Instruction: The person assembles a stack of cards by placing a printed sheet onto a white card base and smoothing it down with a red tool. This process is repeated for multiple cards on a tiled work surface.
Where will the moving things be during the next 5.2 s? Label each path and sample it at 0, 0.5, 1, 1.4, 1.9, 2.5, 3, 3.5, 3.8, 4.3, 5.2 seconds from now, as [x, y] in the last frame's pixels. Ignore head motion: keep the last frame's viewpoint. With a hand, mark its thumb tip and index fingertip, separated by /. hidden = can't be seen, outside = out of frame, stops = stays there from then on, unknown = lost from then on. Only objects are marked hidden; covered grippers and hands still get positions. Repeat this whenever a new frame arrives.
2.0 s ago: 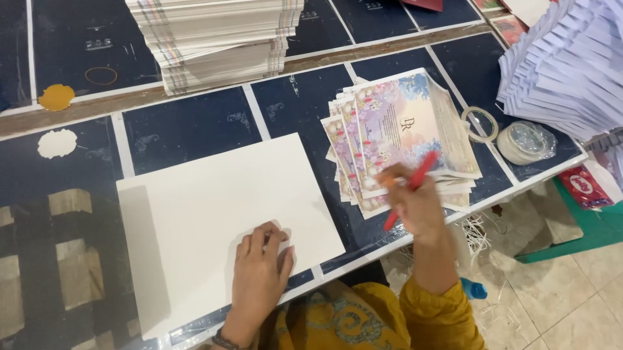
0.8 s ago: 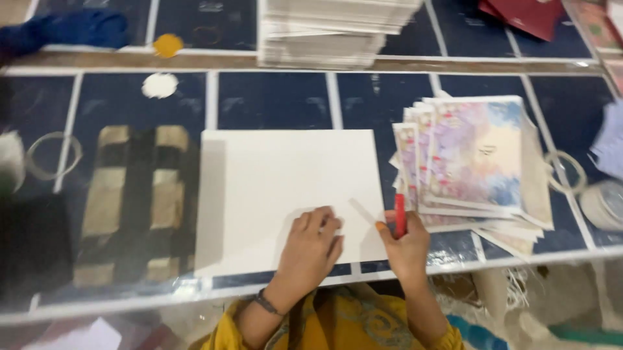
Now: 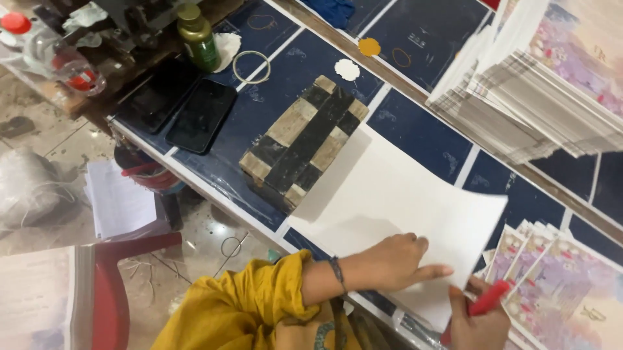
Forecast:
red pen-like tool: [474, 310] [405, 235] [375, 218] [381, 226] [396, 295] [400, 281] [436, 204] [410, 293] [400, 278] [434, 287] outside
floral printed card sheet: [399, 224] [380, 196] [359, 194] [358, 194] [359, 195] [361, 194] [358, 199] [363, 201] [373, 201] [423, 208] [586, 325]
left hand: [452, 271]/[418, 264] [350, 187]/[351, 191] [362, 196]/[377, 171] [370, 195]/[374, 177] [383, 221]/[397, 194] [369, 218]/[397, 196] [375, 216]/[391, 193] [373, 214]/[384, 194] [340, 268]/[383, 231] [428, 273]/[414, 265] [418, 334]/[453, 323]
right hand: [456, 287]/[467, 278] [389, 227]/[402, 195] [364, 219]/[371, 191] [383, 226]/[383, 198] [378, 291]/[371, 274] [375, 272]/[371, 251] [422, 188]/[417, 169] [383, 286]/[391, 284] [378, 262]/[383, 243] [400, 271]/[439, 240] outside

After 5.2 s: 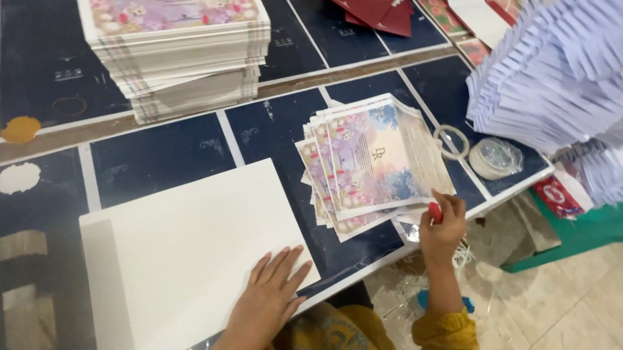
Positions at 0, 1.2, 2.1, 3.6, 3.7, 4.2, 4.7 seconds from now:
red pen-like tool: [436, 214] [330, 237] [331, 235] [246, 253] [228, 257] [181, 277] [199, 279]
floral printed card sheet: [195, 258] [195, 258] [197, 265] [193, 244] [182, 242] [169, 260] [175, 263]
left hand: [304, 298]/[310, 265] [318, 283]/[320, 277] [313, 282]/[322, 274] [155, 275]/[164, 276] [136, 281]/[137, 284] [161, 325]/[129, 284] [168, 284]/[149, 254]
right hand: [432, 209]/[433, 192] [320, 245]/[322, 227] [321, 244]/[325, 225] [234, 265]/[219, 232] [209, 275]/[198, 236] [163, 299]/[154, 260] [180, 295]/[166, 263]

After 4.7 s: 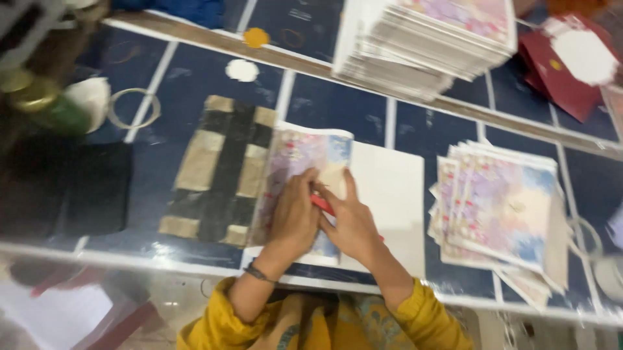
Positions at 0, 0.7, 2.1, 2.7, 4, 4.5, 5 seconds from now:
red pen-like tool: [336, 213] [339, 128] [371, 163] [366, 267] [353, 199] [374, 238] [363, 251]
floral printed card sheet: [304, 192] [307, 186] [301, 190] [297, 182] [302, 189] [305, 190] [311, 185]
left hand: [314, 204]/[314, 173] [341, 210]/[332, 173] [332, 206]/[333, 175] [317, 208]/[317, 178] [320, 209]/[314, 177] [289, 222]/[289, 198] [303, 223]/[272, 188]
right hand: [318, 218]/[316, 187] [313, 136]/[312, 125] [355, 156]/[334, 142] [358, 259]/[335, 254] [356, 202]/[341, 189] [349, 261]/[356, 222] [345, 247]/[356, 230]

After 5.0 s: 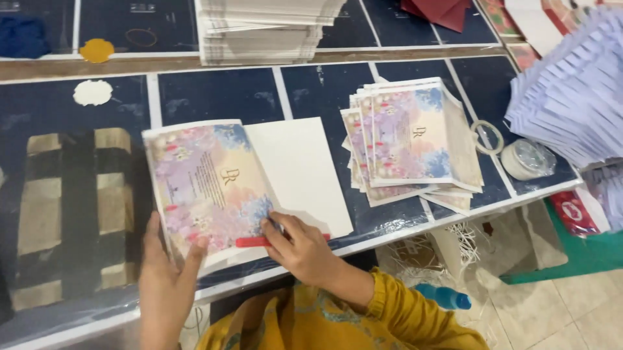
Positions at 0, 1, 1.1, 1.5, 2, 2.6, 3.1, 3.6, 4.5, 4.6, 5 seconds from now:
red pen-like tool: [280, 240] [532, 188] [596, 186] [506, 158] [484, 179] [436, 202] [264, 194] [244, 205] [292, 246] [290, 213] [267, 146]
floral printed card sheet: [212, 192] [410, 127] [488, 108] [457, 113] [412, 139] stops
floral printed card sheet: [300, 175] [300, 175] [300, 175] [300, 175] [300, 175] [245, 192] [215, 192] [187, 201] [194, 202] [194, 197] [201, 198]
left hand: [199, 238]/[159, 212] [306, 236]/[300, 192] [301, 225]/[311, 202] [317, 203]/[325, 187] [339, 186]/[335, 182] [331, 184]/[334, 165] [194, 210]/[195, 181] [204, 212]/[188, 174] [231, 204]/[221, 173] stops
right hand: [263, 243]/[265, 224] [489, 170]/[504, 189] [562, 155]/[548, 165] [509, 145]/[500, 146] [462, 184]/[468, 159] [420, 206]/[419, 191] [253, 203]/[244, 171] [218, 214]/[210, 183] [284, 248]/[261, 242] [282, 229]/[259, 220] [241, 147]/[246, 142]

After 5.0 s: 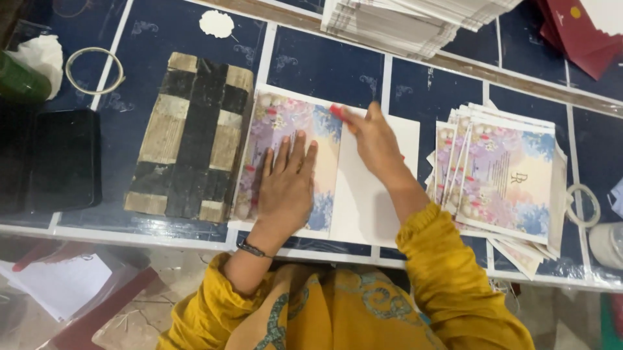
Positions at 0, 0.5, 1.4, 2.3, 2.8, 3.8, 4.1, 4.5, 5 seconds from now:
red pen-like tool: [367, 134] [356, 235] [389, 233] [554, 237] [587, 260] [525, 247] [518, 245] [513, 242] [505, 235]
floral printed card sheet: [288, 162] [293, 165] [338, 162] [511, 184] stops
left hand: [310, 179]/[315, 147] [319, 183]/[318, 155] [334, 226]/[359, 196] [421, 200]/[407, 176] [417, 197]/[411, 185] [420, 198]/[427, 183] [418, 196]/[424, 196] [421, 204]/[417, 202] [413, 202]/[413, 206]
right hand: [342, 126]/[346, 122] [335, 257]/[348, 205] [363, 232]/[380, 187] [555, 228]/[554, 223] [556, 255]/[583, 239] [506, 246]/[509, 230] [502, 247]/[503, 232] [497, 245]/[499, 231] [488, 240]/[489, 224]

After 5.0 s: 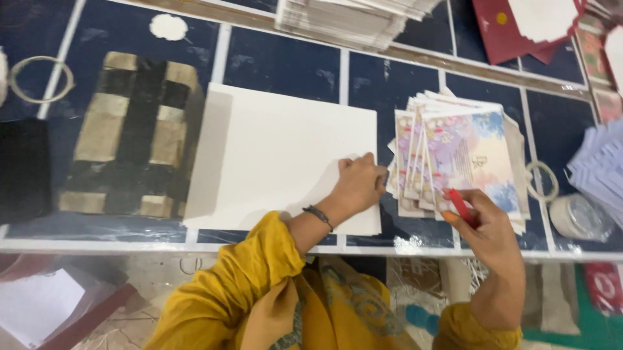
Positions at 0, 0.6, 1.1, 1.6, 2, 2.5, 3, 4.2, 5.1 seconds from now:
red pen-like tool: [462, 209] [451, 226] [414, 236] [392, 224] [402, 216] [433, 227] [409, 212] [292, 163] [285, 162]
floral printed card sheet: [285, 160] [285, 160] [285, 160] [285, 160] [285, 160] [285, 160] [286, 162] [271, 151] [246, 156]
left hand: [378, 186]/[379, 190] [376, 192]/[380, 188] [378, 192]/[380, 190] [369, 249]/[376, 191] [374, 240]/[375, 194] [371, 234]/[374, 198] [377, 238]/[389, 218] [239, 165]/[225, 135] [263, 159]/[258, 135]
right hand: [446, 215]/[448, 200] [435, 233]/[437, 217] [395, 243]/[401, 225] [375, 234]/[383, 221] [382, 232]/[387, 215] [413, 219]/[409, 208] [395, 192]/[384, 192] [273, 167]/[275, 138] [287, 174]/[274, 148]

